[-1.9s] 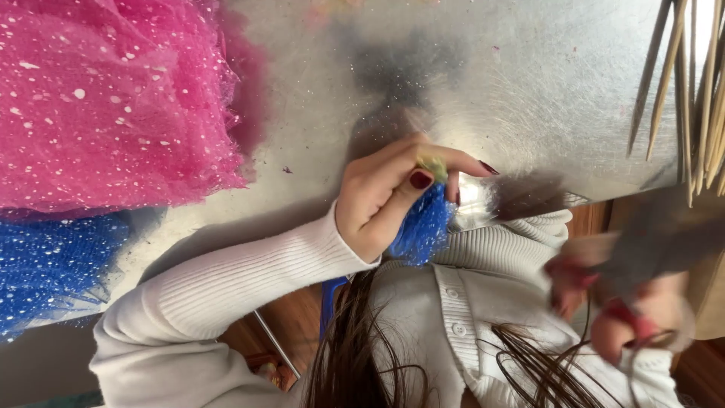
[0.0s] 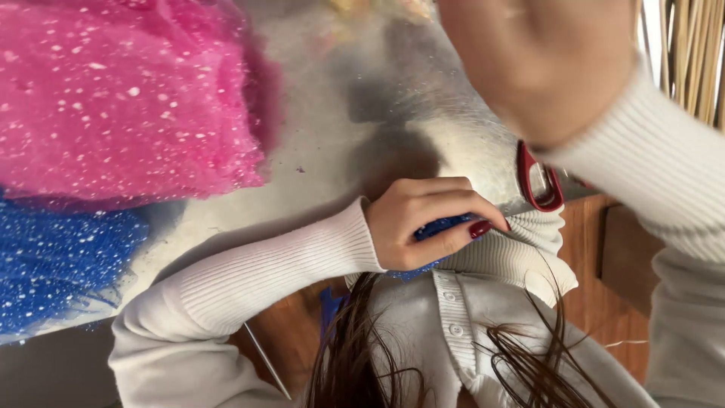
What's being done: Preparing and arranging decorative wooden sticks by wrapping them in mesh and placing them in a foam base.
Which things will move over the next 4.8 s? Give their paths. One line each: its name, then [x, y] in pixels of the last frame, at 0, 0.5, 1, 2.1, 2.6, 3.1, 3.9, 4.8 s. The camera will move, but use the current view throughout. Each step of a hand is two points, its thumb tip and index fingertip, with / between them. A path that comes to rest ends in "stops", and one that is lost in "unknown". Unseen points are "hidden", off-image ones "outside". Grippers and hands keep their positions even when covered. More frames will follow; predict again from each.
blue speckled mesh piece: [436, 230] [424, 237] [422, 150] [430, 145] [460, 140] [511, 163] [508, 213] outside
left hand: [477, 227]/[501, 229] [457, 235]/[487, 233] [419, 152]/[421, 106] [323, 136]/[346, 106] [343, 107]/[347, 77] [377, 113]/[392, 81] [333, 231]/[312, 221] unknown

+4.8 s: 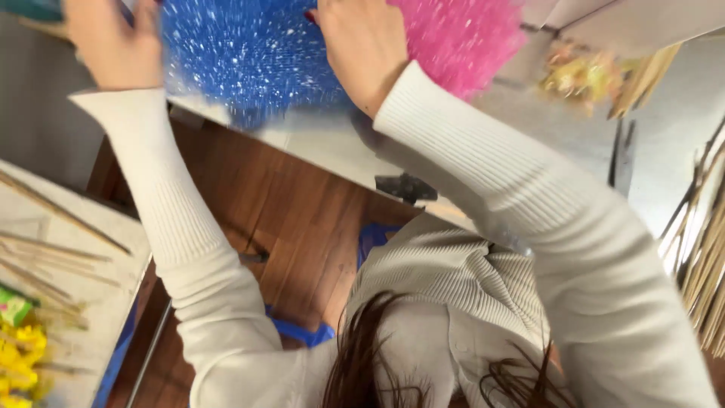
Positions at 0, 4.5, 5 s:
blue speckled mesh piece: [238, 45] [288, 46] [288, 46]

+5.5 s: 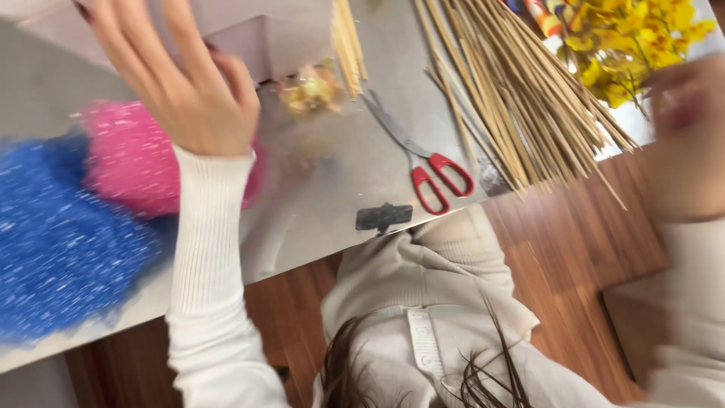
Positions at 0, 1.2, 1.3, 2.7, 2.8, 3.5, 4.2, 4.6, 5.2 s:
red-handled scissors: [416, 154] [416, 154] [416, 154] [416, 154] [416, 154] [416, 154] [433, 162] [475, 215] [453, 247]
pink speckled mesh piece: hidden [397, 173] [390, 169] [390, 183] [391, 187] [389, 195] [382, 176] [369, 165] [367, 161]
left hand: [186, 56]/outside [389, 183]/[386, 151] [379, 169]/[378, 151] [388, 192]/[393, 160] [392, 192]/[408, 179] [391, 194]/[389, 165] [377, 175]/[392, 153] [367, 169]/[373, 142] [355, 165]/[380, 167]
right hand: [675, 105]/[645, 93] [400, 191]/[399, 162] [395, 187]/[398, 162] [394, 162]/[402, 174] [397, 161]/[397, 176] [399, 175]/[401, 179] [437, 176]/[462, 159] [449, 209]/[480, 224] [448, 245]/[476, 236]

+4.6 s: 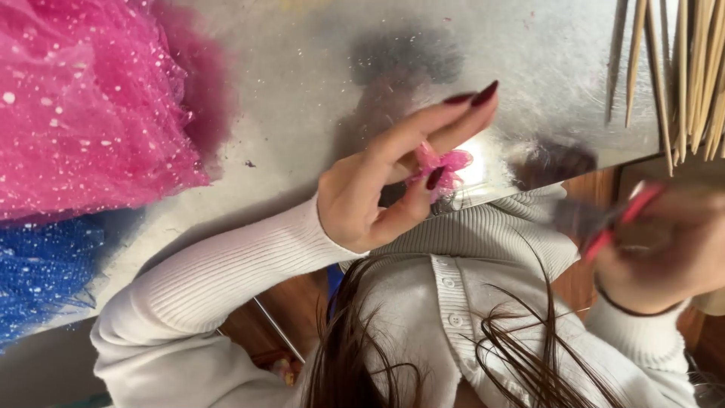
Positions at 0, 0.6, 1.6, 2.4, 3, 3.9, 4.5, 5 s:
red-handled scissors: [600, 221] [522, 217] [523, 215] [532, 217] [519, 216] [496, 219] [511, 239] [558, 188]
pink speckled mesh piece: [444, 170] [442, 165] [443, 167] [444, 159] [448, 164] [454, 176] [443, 176] [371, 130]
pinkish wrapped candy: [427, 153] hidden [419, 161] [421, 162] [423, 162] [428, 172] [409, 144] [390, 116]
left hand: [436, 171]/[461, 115] [424, 199]/[464, 164] [428, 184]/[466, 120] [423, 174]/[452, 112] [431, 177]/[424, 85] [422, 190]/[460, 152] [439, 186]/[456, 119] [389, 131]/[390, 110]
right hand: [564, 218]/[605, 237] [519, 220]/[570, 219] [517, 205]/[563, 216] [512, 215]/[572, 220] [505, 211]/[558, 221] [463, 226]/[526, 224] [528, 303]/[505, 274] [558, 235]/[576, 222]

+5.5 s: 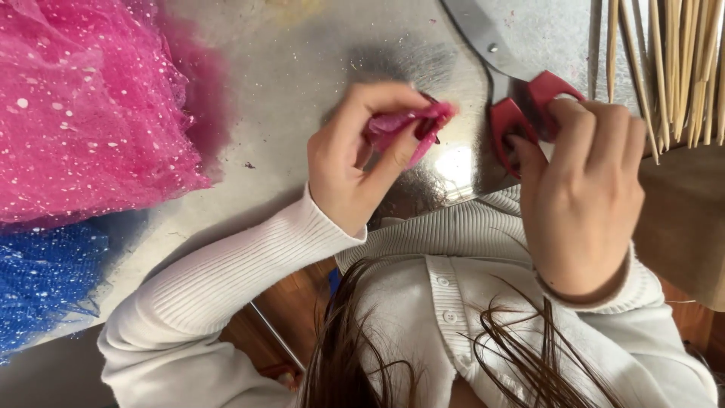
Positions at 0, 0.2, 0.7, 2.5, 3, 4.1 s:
pink speckled mesh piece: [406, 127] [428, 145] [442, 154] [363, 120] [502, 102] [341, 211]
pinkish wrapped candy: [445, 111] [470, 134] [481, 155] hidden hidden hidden
left hand: [420, 127]/[419, 103] [431, 144]/[429, 137] [424, 139]/[455, 138] [393, 122]/[378, 90] [408, 122]/[408, 91] [242, 190]/[282, 177]
right hand: [524, 118]/[564, 112] [533, 135]/[534, 121] [494, 136]/[488, 152] unknown

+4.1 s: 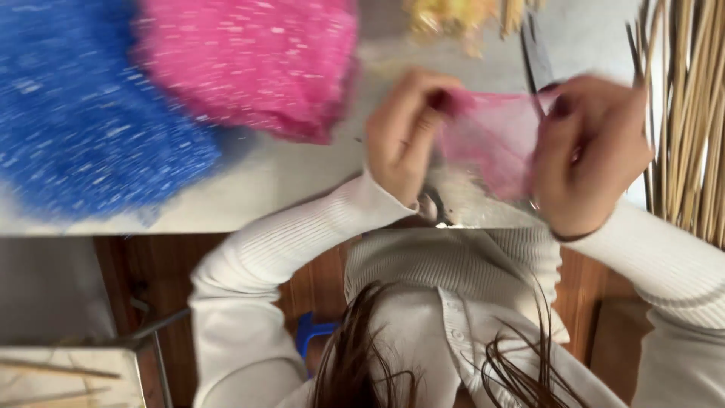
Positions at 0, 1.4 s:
pink speckled mesh piece: [493, 136] [268, 129]

